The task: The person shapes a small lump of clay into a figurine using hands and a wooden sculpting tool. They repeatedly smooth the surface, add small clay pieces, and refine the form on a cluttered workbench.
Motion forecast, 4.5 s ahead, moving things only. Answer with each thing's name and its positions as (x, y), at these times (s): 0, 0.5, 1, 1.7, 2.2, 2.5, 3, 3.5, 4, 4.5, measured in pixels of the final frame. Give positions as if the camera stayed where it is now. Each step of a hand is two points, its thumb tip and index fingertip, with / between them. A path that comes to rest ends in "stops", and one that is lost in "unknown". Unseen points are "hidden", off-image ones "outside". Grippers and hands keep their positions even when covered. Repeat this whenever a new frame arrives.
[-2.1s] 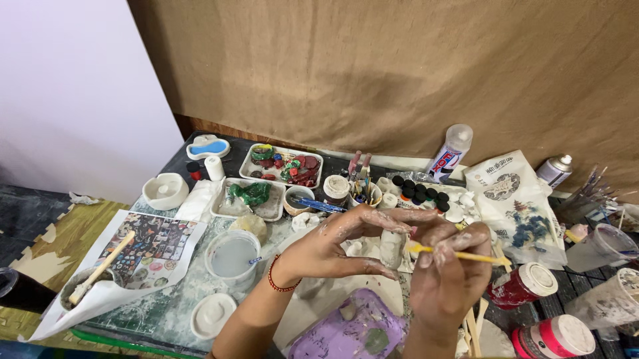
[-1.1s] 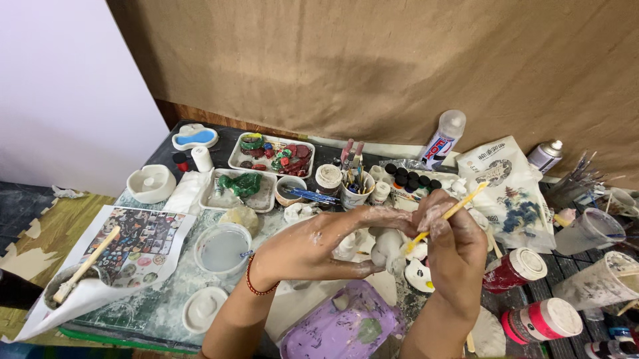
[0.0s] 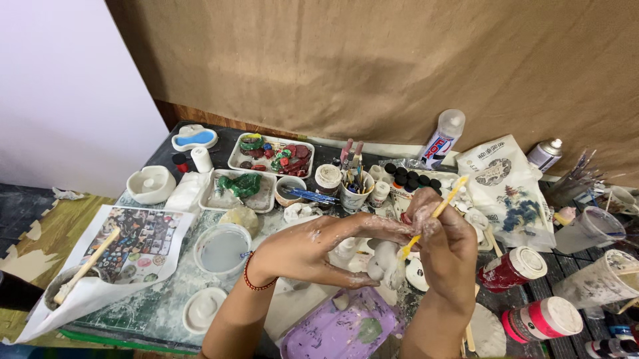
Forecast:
grey clay figurine: (386, 263) (389, 262) (396, 212) (396, 214) (397, 211) (394, 211) (384, 218) (381, 219) (379, 229) (376, 228)
yellow sculpting tool: (434, 215) (465, 213) (431, 280) (407, 272) (393, 270) (399, 273) (418, 273) (429, 280) (426, 278) (435, 294)
left hand: (369, 289)/(402, 230) (372, 289)/(397, 233) (395, 230)/(386, 198) (393, 228)/(387, 204) (392, 233)/(386, 204) (395, 231)/(384, 199) (387, 238)/(379, 200) (384, 242)/(377, 200) (382, 264)/(384, 212) (380, 256)/(377, 208)
right hand: (430, 227)/(416, 227) (467, 212)/(458, 215) (429, 253)/(441, 257) (399, 243)/(408, 248) (392, 243)/(393, 250) (402, 247)/(424, 271) (419, 248)/(430, 256) (423, 251)/(452, 262) (426, 271)/(462, 273) (428, 263)/(465, 276)

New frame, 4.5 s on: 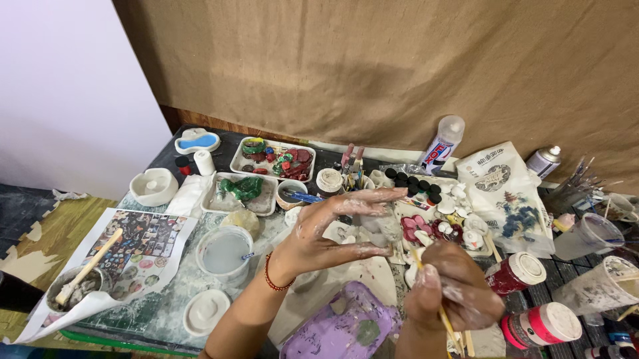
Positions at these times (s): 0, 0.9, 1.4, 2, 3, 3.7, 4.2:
grey clay figurine: (377, 231) (382, 228) (383, 225) (360, 208) (382, 240) (385, 238) (377, 229)
yellow sculpting tool: (435, 297) (404, 281) (403, 282) (442, 277) (439, 278) (443, 286) (423, 297)
left hand: (382, 259)/(379, 212) (388, 251)/(385, 211) (387, 251)/(385, 207) (356, 228)/(370, 183) (358, 209)/(405, 238) (387, 244)/(397, 248) (375, 232)/(391, 227)
right hand: (428, 267)/(465, 280) (402, 258)/(424, 277) (399, 257)/(417, 276) (435, 270)/(459, 265) (439, 277)/(469, 281) (451, 277)/(476, 284) (427, 280)/(451, 296)

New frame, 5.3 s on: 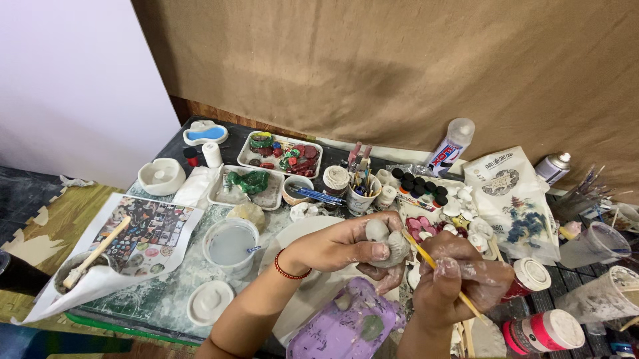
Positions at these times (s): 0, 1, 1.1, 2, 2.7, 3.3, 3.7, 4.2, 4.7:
grey clay figurine: (386, 243) (379, 224) (379, 223) (388, 231) (378, 209) (386, 221) (384, 217) stops
yellow sculpting tool: (443, 276) (406, 278) (401, 274) (436, 280) (409, 278) (412, 269) (412, 263) (417, 262) (422, 264)
left hand: (385, 248)/(401, 241) (378, 227)/(392, 226) (376, 226)/(390, 223) (394, 236)/(400, 237) (375, 210)/(383, 203) (380, 212)/(398, 216) (374, 211)/(396, 203) (368, 201)/(391, 209) (369, 200)/(393, 204)
right hand: (450, 261)/(473, 267) (412, 264)/(430, 277) (403, 266)/(413, 273) (440, 266)/(462, 270) (409, 264)/(439, 274) (417, 264)/(430, 270) (413, 256)/(433, 263) (420, 256)/(441, 263) (428, 255)/(436, 250)

